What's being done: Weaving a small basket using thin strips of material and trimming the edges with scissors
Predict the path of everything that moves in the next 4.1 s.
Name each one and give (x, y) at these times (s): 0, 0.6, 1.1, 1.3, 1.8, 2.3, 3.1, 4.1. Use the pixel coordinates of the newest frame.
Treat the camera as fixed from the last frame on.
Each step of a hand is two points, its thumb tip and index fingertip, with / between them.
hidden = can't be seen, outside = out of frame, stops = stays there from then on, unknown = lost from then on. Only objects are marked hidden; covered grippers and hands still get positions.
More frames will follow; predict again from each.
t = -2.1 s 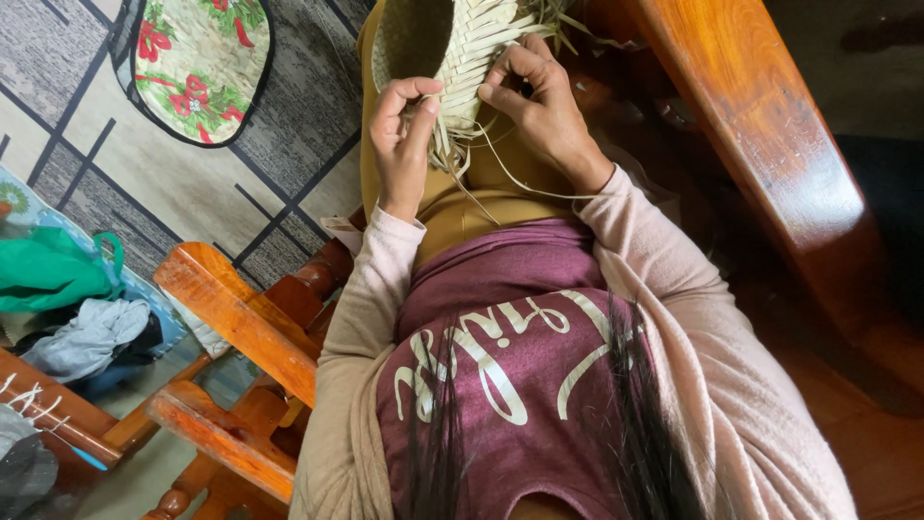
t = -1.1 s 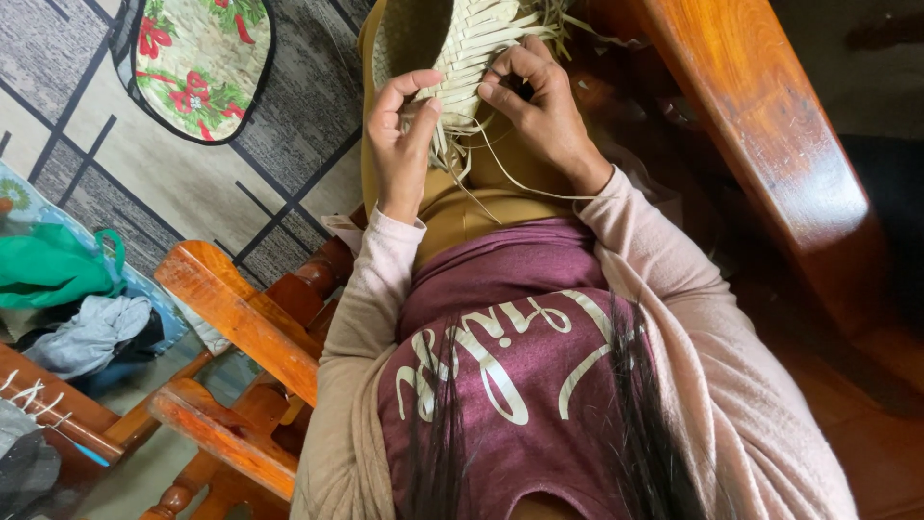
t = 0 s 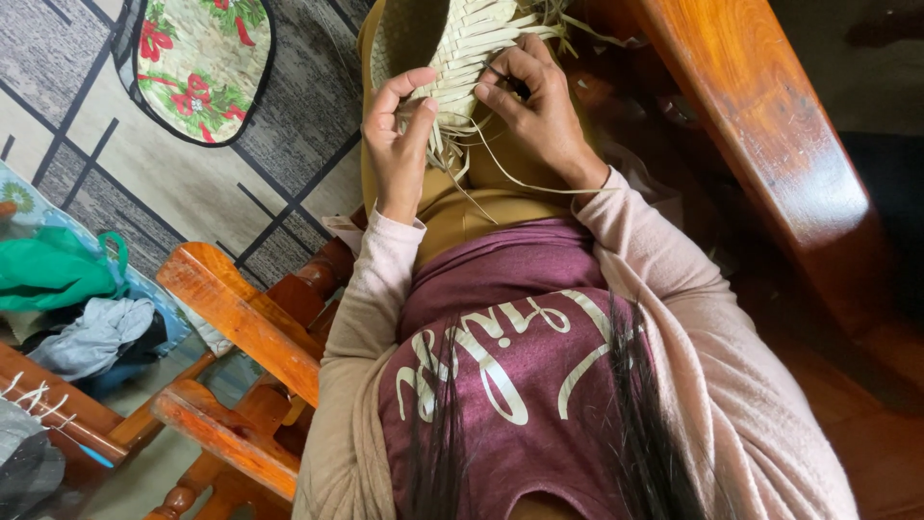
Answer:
small woven straw basket: (445, 58) (444, 56) (445, 56) (445, 57) (446, 48) (446, 40) (443, 40) (404, 62)
left hand: (434, 104)/(429, 77) (434, 101)/(431, 76) (435, 101)/(431, 77) (432, 106)/(430, 76) (429, 99)/(431, 83) (437, 103)/(418, 65) (436, 70)/(446, 70) (407, 113)/(423, 111)
right hand: (477, 86)/(488, 87) (478, 85)/(488, 86) (478, 85)/(488, 86) (478, 85)/(488, 86) (474, 82)/(488, 86) (473, 83)/(489, 86) (479, 77)/(494, 84) (478, 114)/(444, 108)

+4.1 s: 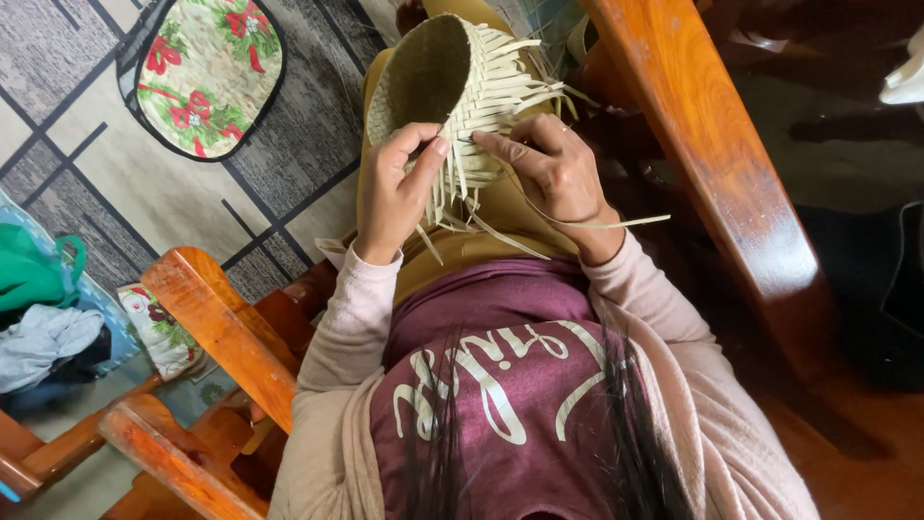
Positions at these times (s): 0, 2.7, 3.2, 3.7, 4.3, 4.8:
small woven straw basket: (445, 97) (483, 117) (482, 111) (486, 121) (487, 124) (487, 129)
scissors with black and green handles: hidden hidden (643, 136) (622, 148) (621, 127) (612, 130)
left hand: (440, 140)/(453, 140) (545, 119)/(532, 131) (514, 130)/(518, 129) (502, 197)/(520, 185) (494, 192)/(514, 188) (497, 202)/(515, 192)
right hand: (504, 148)/(475, 140) (774, 50)/(797, 50) (685, 171)/(686, 116) (665, 179)/(655, 126) (682, 116)/(672, 115) (665, 121)/(659, 119)

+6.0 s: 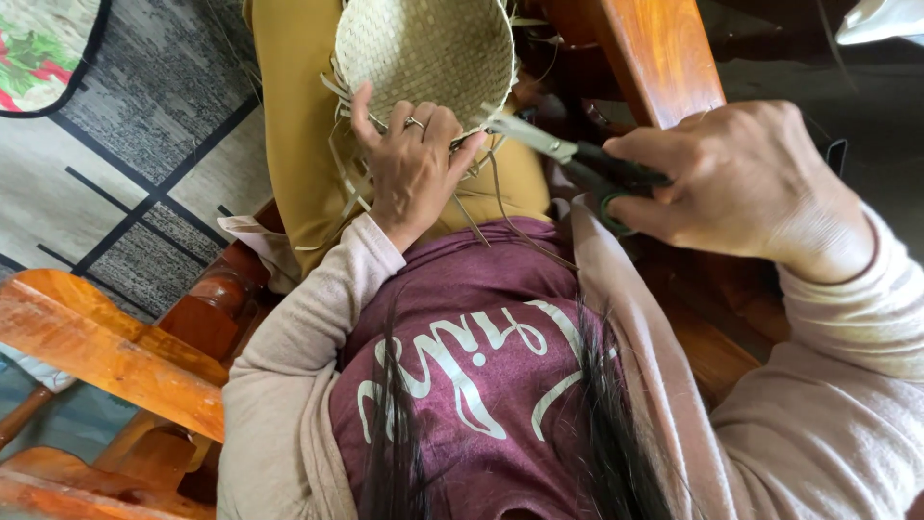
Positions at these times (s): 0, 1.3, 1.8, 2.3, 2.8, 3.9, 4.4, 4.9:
scissors with black and green handles: (569, 152) (548, 162) (551, 152) outside (642, 42) (529, 81) (531, 82) (549, 97)
left hand: (484, 126)/(449, 130) (480, 124)/(466, 120) (483, 125)/(464, 122) (475, 132)/(482, 121) (471, 143)/(466, 141) stops
right hand: (620, 197)/(612, 140) (578, 208)/(620, 183) (592, 189)/(620, 171) outside (629, 81)/(635, 38) (561, 131)/(549, 105) (559, 127)/(546, 104) (578, 147)/(563, 123)

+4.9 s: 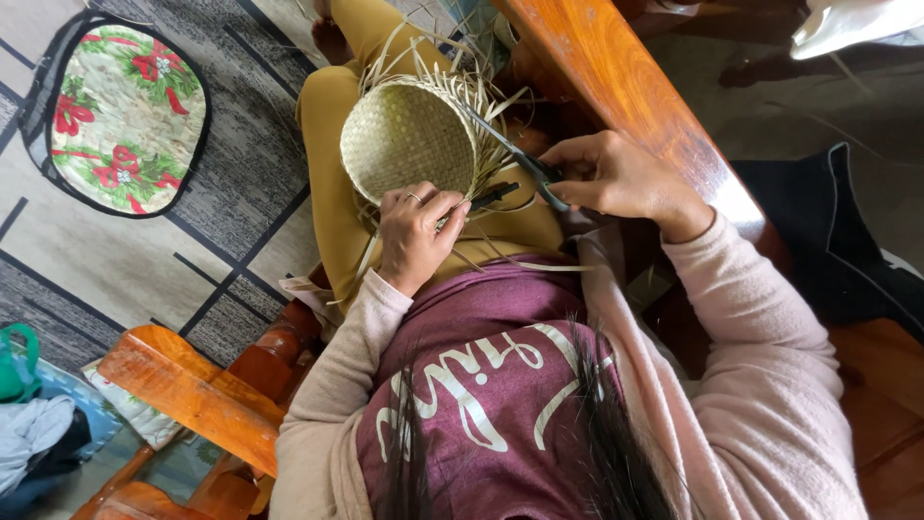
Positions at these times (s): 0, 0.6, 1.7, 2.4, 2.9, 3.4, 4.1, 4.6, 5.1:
small woven straw basket: (411, 144) (411, 145) (414, 148) (410, 154) (412, 154) (420, 151) (409, 126) (407, 110) (369, 155)
scissors with black and green handles: (520, 156) (511, 151) (504, 152) (504, 164) (511, 168) outside hidden hidden hidden
thin black-handled weaving tool: (491, 196) (491, 196) (491, 196) (491, 196) (491, 196) (491, 196) (491, 196) (482, 114) (427, 191)
left hand: (464, 206)/(459, 203) (465, 205)/(460, 203) (467, 207)/(460, 205) (459, 219)/(456, 206) (461, 219)/(457, 212) (469, 208)/(457, 216) (448, 184)/(443, 181) (412, 161)/(410, 99) (387, 207)/(388, 173)
right hand: (550, 193)/(537, 175) (539, 187)/(528, 169) (526, 192)/(520, 168) (537, 209)/(523, 175) (548, 220)/(530, 189) (647, 48)/(671, 10) unknown

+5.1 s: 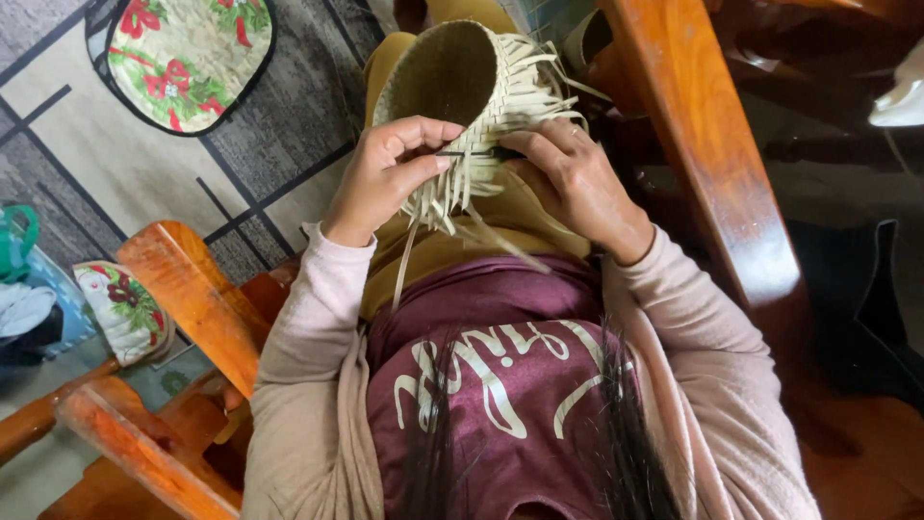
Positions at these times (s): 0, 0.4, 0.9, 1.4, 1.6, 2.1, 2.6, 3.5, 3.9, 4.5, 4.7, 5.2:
small woven straw basket: (453, 104) (476, 91) (473, 88) (458, 82) (456, 81) (448, 84) (440, 80) (444, 86) (448, 85) (441, 89) (438, 90) (478, 100)
thin black-handled weaving tool: (498, 152) (539, 145) (545, 135) (529, 114) (530, 113) (525, 111) (512, 97) (517, 113) (521, 106) (518, 114) (512, 115) (530, 135)
left hand: (453, 159)/(464, 127) (484, 176)/(484, 123) (489, 144)/(483, 134) (477, 131)/(473, 118) (478, 140)/(471, 113) (473, 132)/(471, 120) (444, 98)/(435, 132) (460, 134)/(458, 126) (454, 135)/(461, 117) (446, 140)/(448, 138) (443, 133)/(443, 137) (461, 133)/(462, 141)
right hand: (506, 161)/(501, 136) (478, 209)/(499, 186) (481, 183)/(498, 182) (472, 171)/(488, 166) (471, 170)/(491, 168) (474, 164)/(492, 161) (459, 163)/(473, 155) (463, 161)/(484, 161) (462, 160)/(493, 168) (454, 173)/(481, 175) (448, 173)/(473, 174) (504, 178)/(518, 160)

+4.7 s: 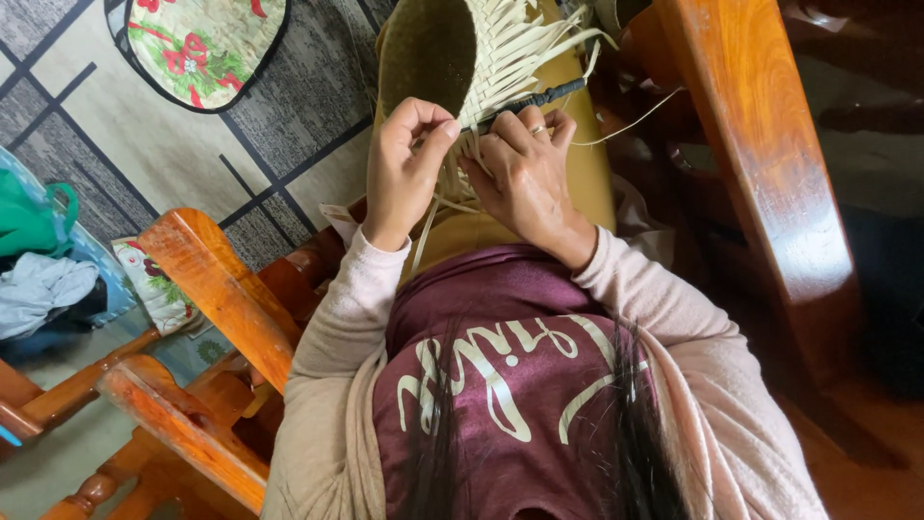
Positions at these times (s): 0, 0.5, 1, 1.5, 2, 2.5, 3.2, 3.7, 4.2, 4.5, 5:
small woven straw basket: (448, 75) (490, 88) (475, 49) (512, 74) (502, 161) (474, 142) (492, 128) (496, 116) (498, 115) (503, 116) (510, 112)
thin black-handled weaving tool: (528, 103) (546, 128) (520, 102) (584, 50) (540, 177) (527, 169) (541, 143) (556, 138) (558, 137) (566, 150) hidden
left hand: (452, 123)/(453, 127) (471, 124)/(473, 133) (478, 118)/(467, 75) (483, 74)/(515, 20) (496, 195)/(464, 103) (492, 212)/(480, 150) (489, 140)/(513, 135) (510, 133)/(514, 142) (501, 128)/(514, 134) (520, 152)/(515, 149) (534, 155)/(535, 152)
right hand: (460, 163)/(487, 165) (518, 173)/(533, 153) (513, 105)/(520, 92) (597, 58)/(598, 29) (538, 185)/(533, 126) (512, 179)/(514, 112) (526, 188)/(513, 160) (545, 175)/(557, 159) (553, 160)/(567, 153) (552, 172)/(550, 122) (541, 171)/(546, 138)

